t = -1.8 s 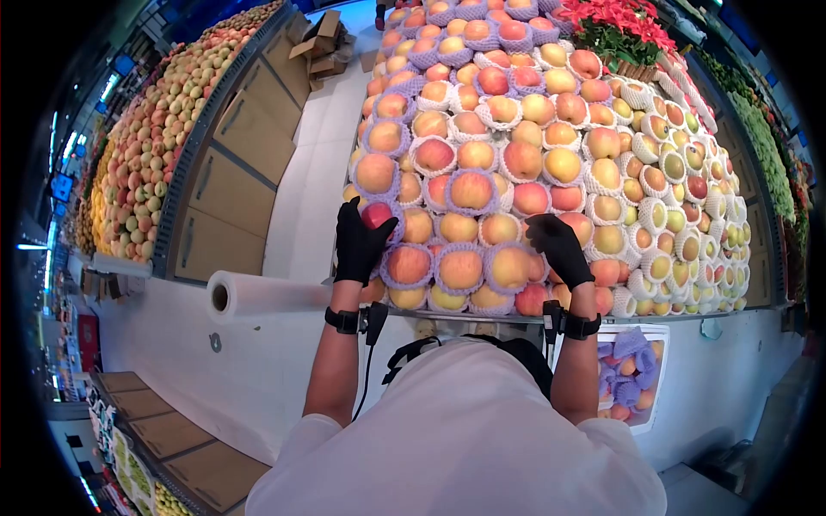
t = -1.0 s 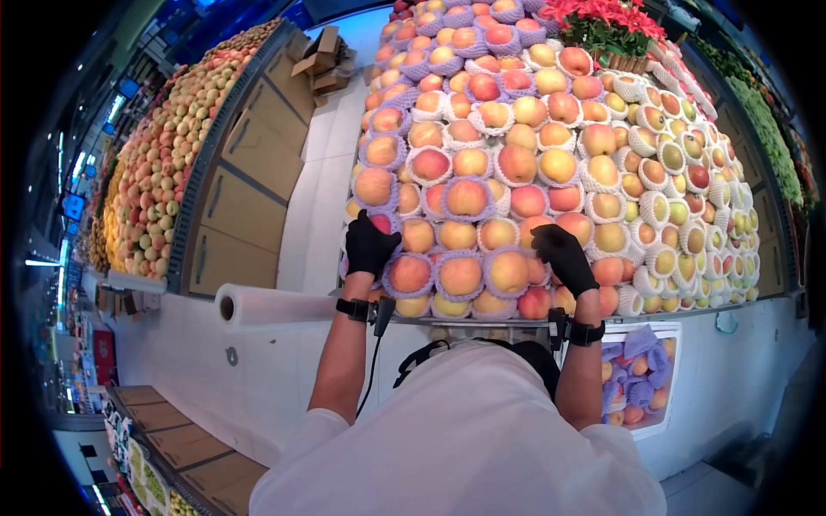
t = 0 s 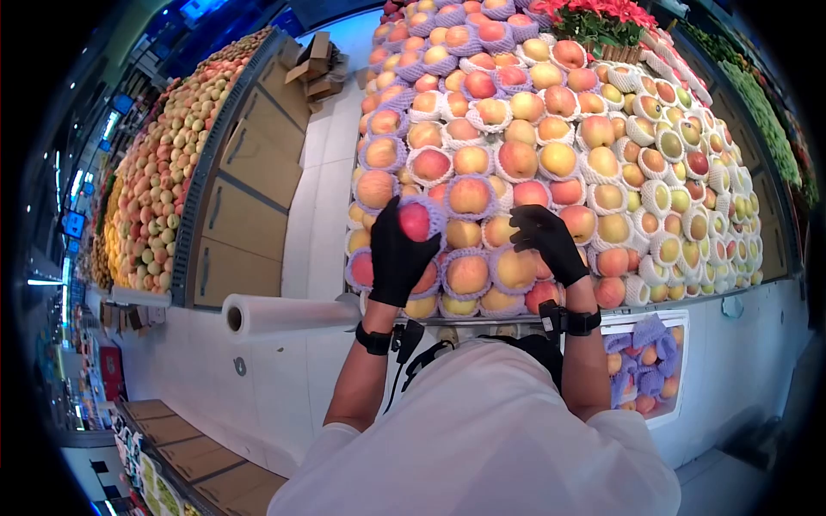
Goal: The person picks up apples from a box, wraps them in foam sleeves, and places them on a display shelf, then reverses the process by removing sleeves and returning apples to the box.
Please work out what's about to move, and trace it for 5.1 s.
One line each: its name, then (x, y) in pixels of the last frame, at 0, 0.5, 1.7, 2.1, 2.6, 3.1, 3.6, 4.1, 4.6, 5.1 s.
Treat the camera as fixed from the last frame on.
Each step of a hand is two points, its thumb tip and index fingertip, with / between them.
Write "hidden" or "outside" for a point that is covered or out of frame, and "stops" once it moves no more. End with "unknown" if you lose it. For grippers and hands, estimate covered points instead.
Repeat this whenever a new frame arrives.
deep red apple: (414, 222) (486, 236) (488, 197) (486, 211) (456, 219) (450, 222) (454, 228) (465, 228) (494, 223) (538, 282)
purple foam net sleeve: (422, 219) (494, 234) (489, 203) (486, 218) (468, 224) (449, 213) (432, 213) (419, 219) (422, 243) (439, 263)
left hand: (436, 236)/(397, 197) (493, 263)/(484, 201) (471, 230)/(467, 205) (478, 244)/(465, 194) (480, 251)/(457, 198) (467, 243)/(436, 197) (447, 239)/(420, 196) (426, 245)/(405, 215) (419, 264)/(409, 239) (433, 285)/(428, 255)
right hand: (521, 222)/(514, 214) (494, 231)/(487, 209) (506, 217)/(528, 171) (508, 219)/(523, 173) (479, 251)/(476, 189) (479, 237)/(453, 198) (490, 250)/(460, 227) (478, 255)/(491, 214) (525, 238)/(504, 227) (538, 291)/(527, 281)

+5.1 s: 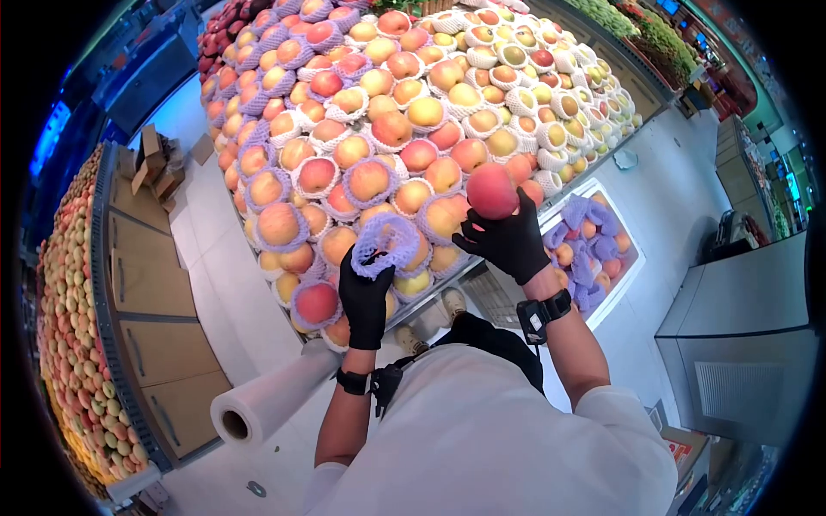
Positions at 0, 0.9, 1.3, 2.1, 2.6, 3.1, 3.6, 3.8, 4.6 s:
deep red apple: (493, 191) (572, 232) (587, 258) (614, 258) (593, 249) (611, 249) stops
purple foam net sleeve: (385, 245) (485, 219) (511, 221) (512, 238) (522, 255) (548, 266) (571, 274) (594, 262) (603, 232)
left hand: (392, 267)/(369, 245) (498, 241)/(481, 217) (526, 236)/(516, 218) (529, 244)/(518, 241) (543, 260)/(529, 252) (560, 273)/(550, 262) (573, 285)/(564, 277) (558, 285)/(552, 280) (523, 273)/(524, 282)
right hand: (497, 200)/(475, 206) (574, 252)/(590, 223) (590, 273)/(599, 251) (617, 255)/(616, 262) (598, 241)/(597, 255) (610, 258)/(605, 252) (586, 288)/(582, 270) (599, 268)/(600, 259) (608, 250)/(611, 247)

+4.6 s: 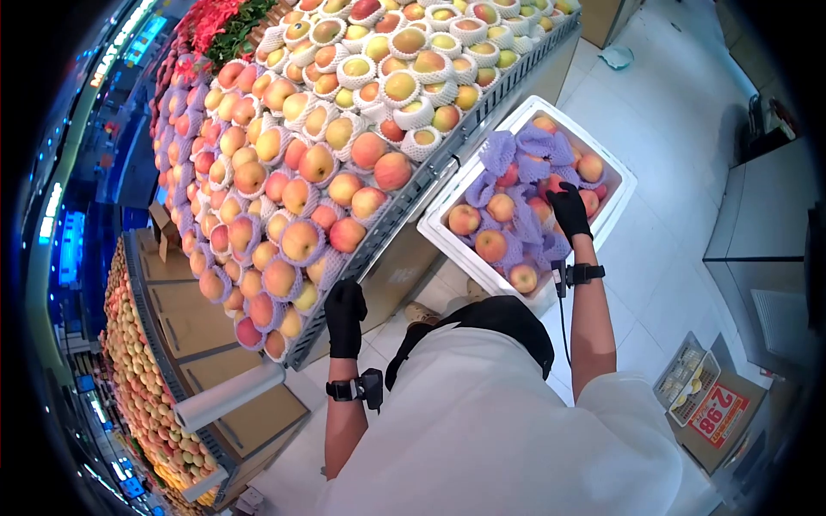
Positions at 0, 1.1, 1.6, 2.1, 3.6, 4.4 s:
red-yellow streaked apple: (240, 233) (240, 233) (240, 233) (240, 233) (245, 270) (233, 283)
purple foam net sleeve: (243, 236) (243, 236) (243, 236) (243, 236) (235, 268) (226, 279)
left hand: (353, 283)/(360, 290) (270, 311)/(285, 319) (251, 332)/(248, 329) (232, 330)/(237, 328) (215, 303)/(220, 292) (213, 313)/(216, 307)
right hand: (546, 193)/(558, 185) (477, 196)/(483, 206) (392, 207)/(403, 212) (262, 245)/(244, 217) (228, 304)/(202, 270) (217, 320)/(201, 284)

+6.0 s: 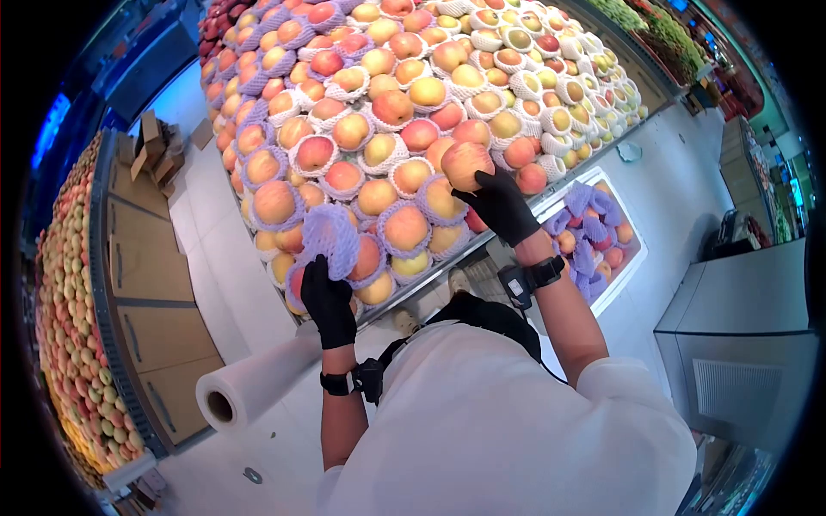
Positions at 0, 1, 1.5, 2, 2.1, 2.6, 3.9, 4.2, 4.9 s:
red-yellow streaked apple: (467, 165) (581, 230) (618, 267) (614, 255) stops
purple foam net sleeve: (330, 240) (428, 219) (471, 228) (492, 246) (493, 252) (529, 257) (580, 225) (580, 223) (588, 223)
left hand: (336, 280)/(330, 257) (429, 253)/(436, 231) (475, 263)/(480, 240) (499, 254)/(489, 247) (499, 255)/(487, 250) (528, 254)/(515, 250) (505, 277)/(503, 279) (470, 283)/(476, 299) (374, 270)/(389, 286)
right hand: (473, 178)/(465, 162) (582, 233)/(580, 229) (615, 264)/(618, 268) (604, 256)/(620, 255) (603, 256)/(620, 254) (589, 248)/(584, 241) (570, 225)/(588, 221) (570, 225)/(589, 219) (595, 216)/(605, 215)

